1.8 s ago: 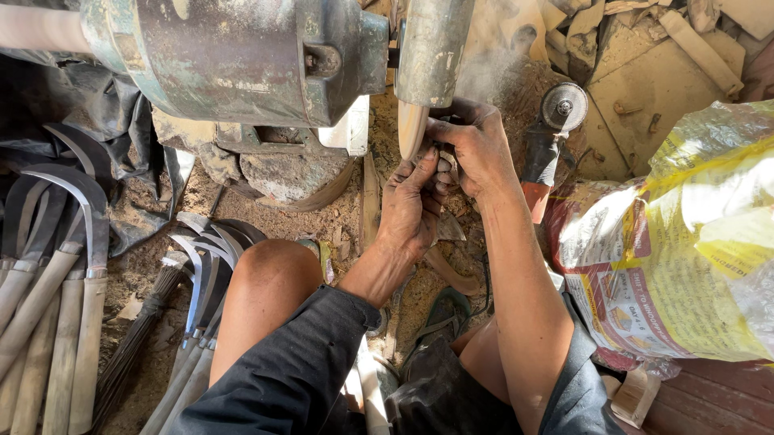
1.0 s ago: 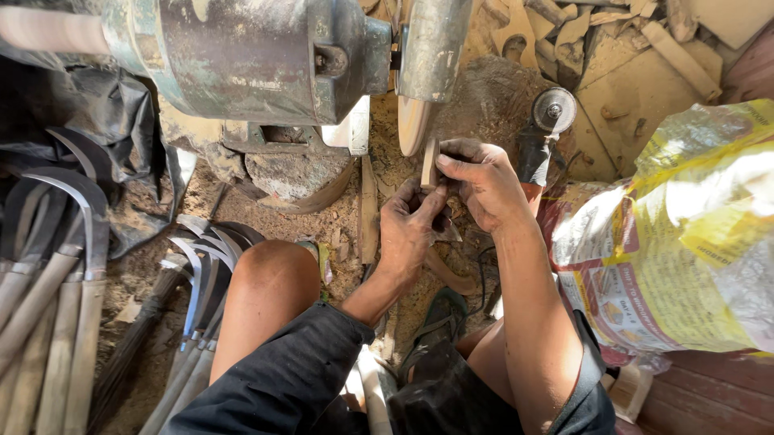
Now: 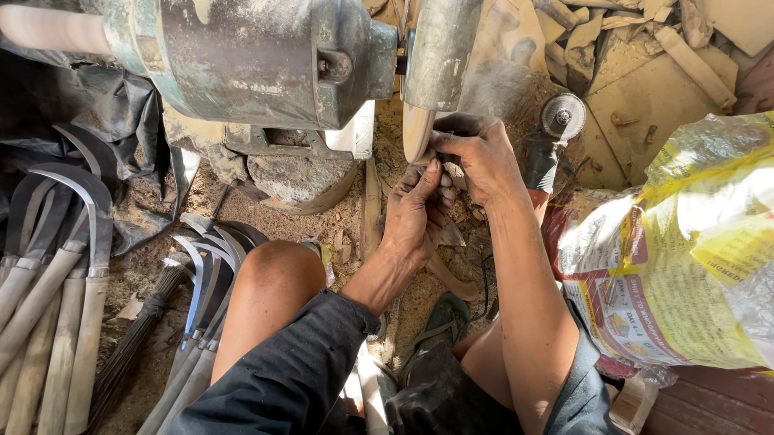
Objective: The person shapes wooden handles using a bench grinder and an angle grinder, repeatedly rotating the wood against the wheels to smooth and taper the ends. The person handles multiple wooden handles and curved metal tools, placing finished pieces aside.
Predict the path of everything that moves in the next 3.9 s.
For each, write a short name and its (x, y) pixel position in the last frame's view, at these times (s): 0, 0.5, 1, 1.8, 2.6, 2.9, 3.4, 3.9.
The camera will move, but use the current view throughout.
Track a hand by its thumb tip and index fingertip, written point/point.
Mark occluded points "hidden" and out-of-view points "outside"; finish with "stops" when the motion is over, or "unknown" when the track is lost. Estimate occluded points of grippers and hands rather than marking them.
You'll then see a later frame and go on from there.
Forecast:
small wooden wedge: (429, 151) (431, 150) (426, 155) (430, 174) (429, 153) (430, 153) (432, 173) (428, 163)
left hand: (432, 164)/(438, 168) (432, 160)/(438, 160) (426, 168)/(431, 173) (443, 198)/(445, 202) (436, 165)/(439, 166) (435, 167)/(439, 171) (446, 202)/(445, 202) (438, 182)/(443, 194)
right hand: (433, 137)/(426, 131) (433, 131)/(427, 120) (427, 142)/(425, 136) (442, 170)/(434, 162) (437, 136)/(429, 125) (436, 141)/(428, 130) (445, 169)/(438, 162) (442, 155)/(436, 148)

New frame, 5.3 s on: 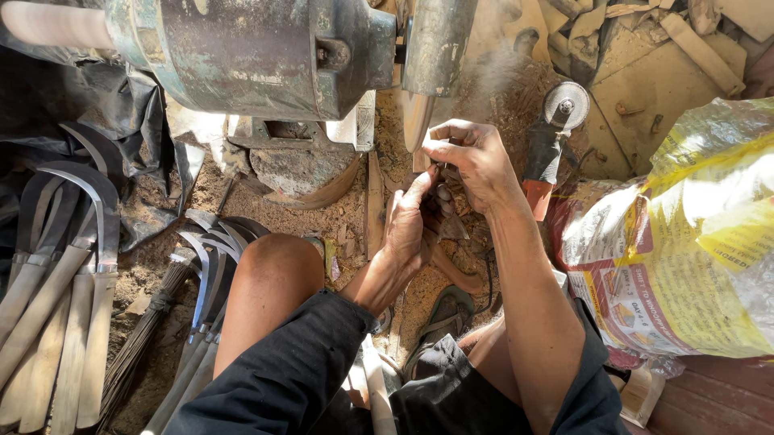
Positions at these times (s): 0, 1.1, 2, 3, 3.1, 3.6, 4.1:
left hand: (429, 172)/(438, 180) (428, 167)/(433, 172) (434, 180)/(438, 182) (432, 183)/(429, 173) (428, 178)/(427, 170) (414, 172)/(426, 174) (431, 177)/(428, 165)

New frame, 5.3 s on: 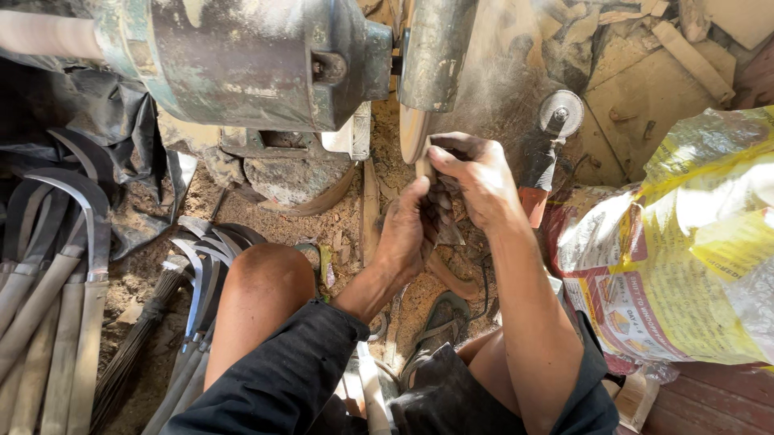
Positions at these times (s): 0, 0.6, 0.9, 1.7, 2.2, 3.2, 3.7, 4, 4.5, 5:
small wooden wedge: (423, 162) (428, 168) (424, 167) (429, 163) (427, 164) (425, 164) (436, 162) (430, 164) (427, 167) (447, 177)
left hand: (423, 179)/(435, 193) (436, 184)/(438, 186) (427, 181)/(439, 192) (429, 180)/(441, 194) (434, 180)/(441, 177) (424, 174)/(435, 184) (442, 185)/(443, 181) (432, 181)/(441, 184) (424, 178)/(435, 190) (448, 201)/(452, 189)
right hand: (432, 154)/(428, 146) (438, 153)/(435, 146) (434, 152)/(432, 142) (436, 156)/(432, 147) (436, 156)/(434, 143) (435, 149)/(433, 143) (446, 156)/(442, 143) (438, 155)/(435, 142) (436, 153)/(432, 146) (454, 175)/(449, 164)

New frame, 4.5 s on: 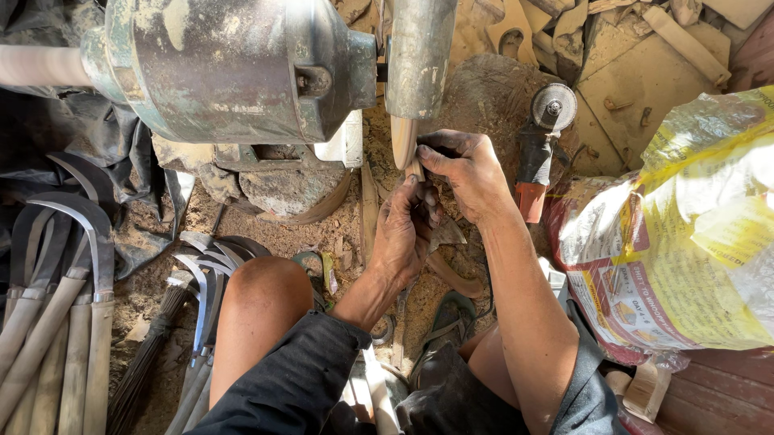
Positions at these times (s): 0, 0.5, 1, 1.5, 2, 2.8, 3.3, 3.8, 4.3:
small wooden wedge: (414, 168) (435, 176) (438, 183) (484, 189) outside outside outside (333, 403) (276, 363)
sickle with a wooden handle: (381, 398) (381, 398) (381, 398) (381, 418) outside outside outside (389, 420) (302, 378)
left hand: (411, 180)/(424, 190) (438, 200)/(442, 188) (449, 211)/(439, 187) (409, 427)/(431, 429) outside/(444, 419) (455, 434)/(454, 396) outside/(448, 405) (384, 417)/(389, 372) (310, 376)/(307, 350)
right hand: (420, 153)/(416, 147) (440, 174)/(435, 162) (449, 186)/(440, 171) (494, 189)/(482, 173) outside outside outside outside outside

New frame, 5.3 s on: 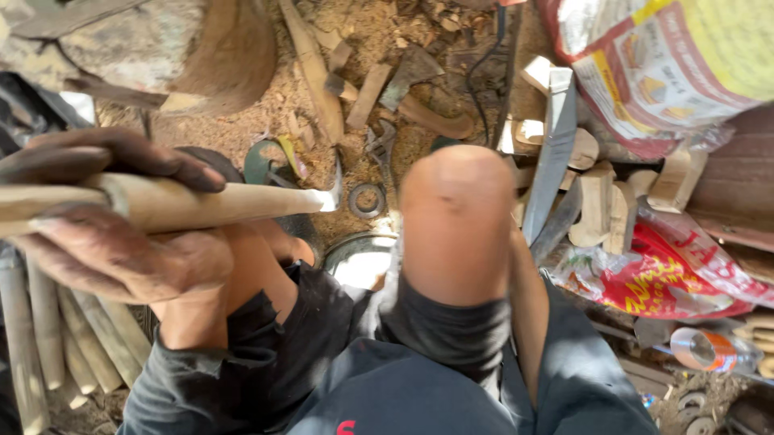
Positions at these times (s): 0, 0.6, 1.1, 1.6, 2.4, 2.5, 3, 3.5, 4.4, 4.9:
small wooden wedge: (42, 208) hidden hidden (206, 106) (238, 126) (234, 121) (240, 121) (265, 119) (282, 112) (281, 130)
sickle with a wooden handle: (224, 203) (265, 175) (318, 139) (164, 209) (135, 222) (130, 228) (132, 219) (179, 204) (220, 186) (215, 201)
right hand: (473, 200)/(469, 196) (503, 245)/(500, 245) (468, 264)/(476, 262) (639, 175)/(662, 112) (325, 141)/(353, 66) (327, 147)/(349, 74) (334, 106)/(369, 32) outside (185, 190)/(165, 41) (356, 102)/(390, 46)

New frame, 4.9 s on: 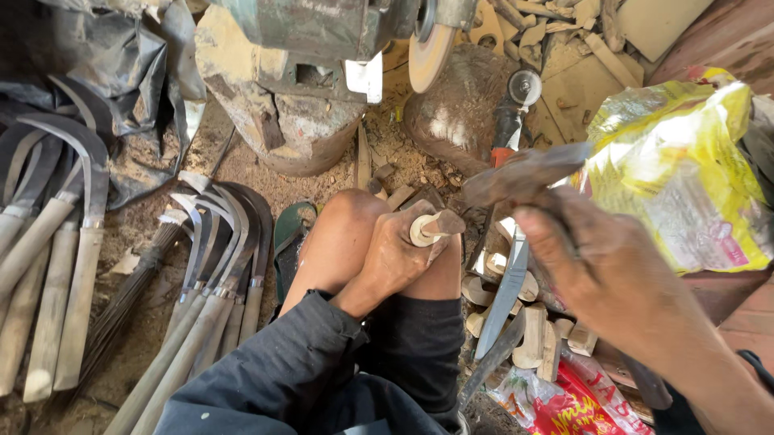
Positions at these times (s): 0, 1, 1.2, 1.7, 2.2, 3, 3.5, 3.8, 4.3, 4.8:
small wooden wedge: (444, 224) (443, 226) (438, 223) (431, 220) (495, 195) (482, 121) (473, 119) (473, 119) (473, 119) (454, 127)
sickle with a wooden handle: (418, 233) (426, 233) (418, 231) (414, 228) (451, 216) (379, 183) (373, 187) (373, 187) (373, 187) (362, 189)
metal hammer: (554, 215) (553, 236) (502, 229) (615, 207) (510, 325) (502, 227) stops
orange and black angle grinder: (512, 123) (512, 123) (512, 123) (512, 123) (512, 123) (512, 123) (535, 147) (551, 138) (513, 147) (501, 150)
left hand: (454, 234)/(442, 224) (485, 239)/(447, 249) (478, 234)/(447, 240) (464, 224)/(436, 232) (491, 235)/(476, 194) (457, 138)/(455, 134) (514, 157)/(494, 133) (545, 181)/(523, 166) (490, 195)/(484, 184) (425, 140)/(429, 138)
right hand: (531, 229)/(531, 220) (522, 246)/(514, 231) (501, 247)/(515, 241) (552, 216)/(557, 213) (495, 292)/(504, 293) (534, 147)/(546, 153) (535, 133)/(527, 142) (564, 135)/(537, 132) (510, 140)/(509, 141) (490, 155)/(496, 149)

